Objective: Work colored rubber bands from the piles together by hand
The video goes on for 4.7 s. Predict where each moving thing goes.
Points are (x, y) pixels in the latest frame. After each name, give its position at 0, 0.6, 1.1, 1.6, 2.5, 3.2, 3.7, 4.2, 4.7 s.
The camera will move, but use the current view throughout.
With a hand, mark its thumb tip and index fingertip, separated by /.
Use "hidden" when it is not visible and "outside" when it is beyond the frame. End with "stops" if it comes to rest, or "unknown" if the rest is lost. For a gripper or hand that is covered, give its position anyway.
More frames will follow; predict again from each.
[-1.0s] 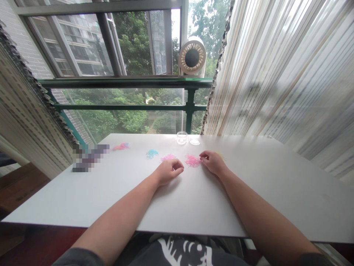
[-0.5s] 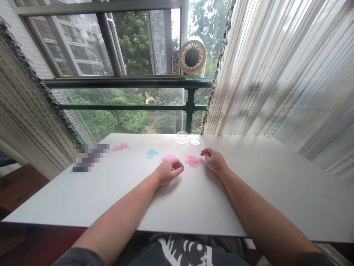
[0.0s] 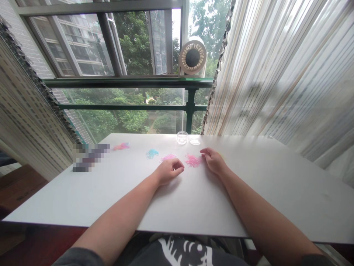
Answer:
small bunch of colored rubber bands: hidden hidden hidden hidden hidden (137, 149) (138, 151) (154, 155) (189, 161)
left hand: (183, 170)/(183, 171) (178, 170)/(182, 172) (159, 158)/(163, 159) (117, 155)/(114, 151) (120, 151)/(121, 148) (138, 150)/(136, 149) (139, 150)/(138, 150) (153, 151)/(153, 153) (188, 161)/(189, 163)
right hand: (205, 155)/(200, 153) (208, 157)/(204, 158) (195, 177)/(193, 179) (193, 176)/(193, 178) (193, 176)/(192, 178) (193, 176)/(191, 177) (193, 176)/(191, 178) (192, 176)/(190, 177) (189, 164)/(190, 166)

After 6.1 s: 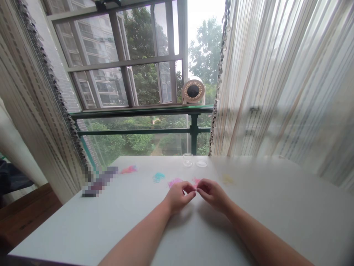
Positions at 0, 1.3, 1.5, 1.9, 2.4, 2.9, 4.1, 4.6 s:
small bunch of colored rubber bands: (196, 191) (190, 186) hidden hidden hidden hidden hidden hidden
left hand: (195, 194)/(196, 192) (187, 185)/(187, 183) (167, 173)/(165, 169) (165, 174)/(166, 175) (160, 178)/(160, 178) (155, 170)/(159, 174) (193, 200)/(194, 198) (191, 199)/(191, 198)
right hand: (198, 191)/(199, 193) (198, 191)/(200, 194) (198, 192)/(200, 194) (198, 192)/(201, 194) (198, 193)/(200, 195) (197, 193)/(200, 195) (197, 196)/(199, 199) (197, 198)/(199, 201)

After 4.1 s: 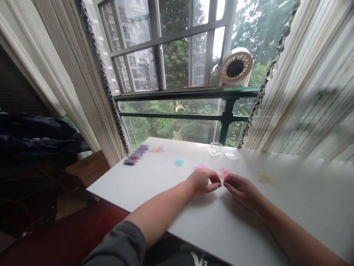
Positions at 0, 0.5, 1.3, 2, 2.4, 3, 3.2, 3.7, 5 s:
left hand: (221, 187)/(221, 185) (217, 186)/(218, 185) (214, 181)/(214, 181) (210, 174)/(209, 174) (215, 179)/(215, 180) (217, 181)/(217, 183) (217, 182)/(217, 183) (215, 182)/(216, 182) (212, 179)/(213, 179)
right hand: (225, 185)/(227, 188) (224, 186)/(226, 189) (225, 185)/(228, 188) (226, 185)/(227, 188) (225, 185)/(223, 182) (223, 185)/(223, 183) (223, 185)/(223, 185) (225, 185)/(226, 186) (223, 185)/(223, 180)

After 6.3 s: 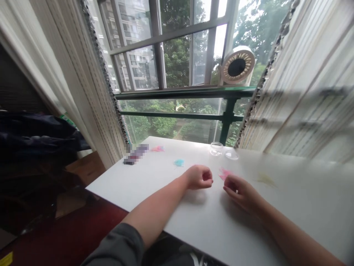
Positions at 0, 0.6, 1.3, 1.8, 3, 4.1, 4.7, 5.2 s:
left hand: (211, 182)/(210, 182) (184, 158)/(182, 160) (175, 160)/(176, 160) (175, 161)/(176, 159) (176, 163)/(177, 158) (181, 160)/(182, 161) (162, 156)/(159, 153) (168, 155)/(162, 152)

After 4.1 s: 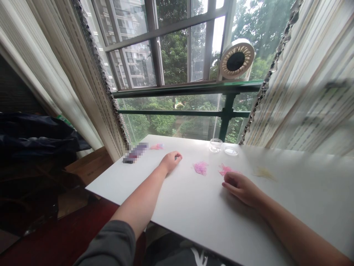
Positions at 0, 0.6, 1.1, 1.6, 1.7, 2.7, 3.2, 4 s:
pink rubber band: hidden hidden hidden hidden hidden hidden (161, 151) (217, 173)
left hand: (180, 157)/(182, 158) (161, 154)/(159, 151) (167, 153)/(161, 150) (161, 153)/(159, 149) (160, 153)/(159, 149) (156, 150)/(156, 149) (161, 152)/(162, 152) (217, 173)/(215, 170)
right hand: (223, 184)/(229, 187) (223, 184)/(230, 187) (222, 184)/(230, 188) (223, 184)/(230, 188) (223, 184)/(230, 188) (222, 184)/(230, 187) (222, 184)/(229, 187) (223, 183)/(223, 178)

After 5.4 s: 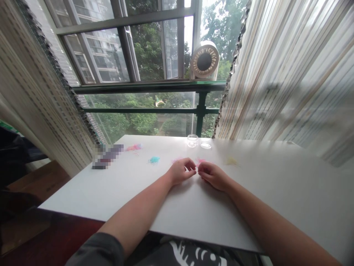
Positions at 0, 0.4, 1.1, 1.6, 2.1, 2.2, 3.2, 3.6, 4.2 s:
pink rubber band: (197, 171) (198, 171) (197, 171) (198, 171) (198, 170) (198, 168) (198, 167) (207, 163) (211, 158)
left hand: (195, 172)/(196, 169) (197, 175)/(197, 170) (196, 174)/(197, 169) (196, 175)/(197, 169) (196, 173)/(197, 168) (195, 171)/(196, 166) (195, 170)/(195, 165) (193, 167)/(193, 163) (188, 162)/(188, 160)
right hand: (199, 174)/(201, 174) (198, 173)/(200, 175) (199, 172)/(201, 175) (200, 173)/(202, 176) (199, 171)/(202, 172) (199, 171)/(202, 172) (201, 170)/(201, 171) (209, 164)/(207, 166) (215, 159)/(210, 160)

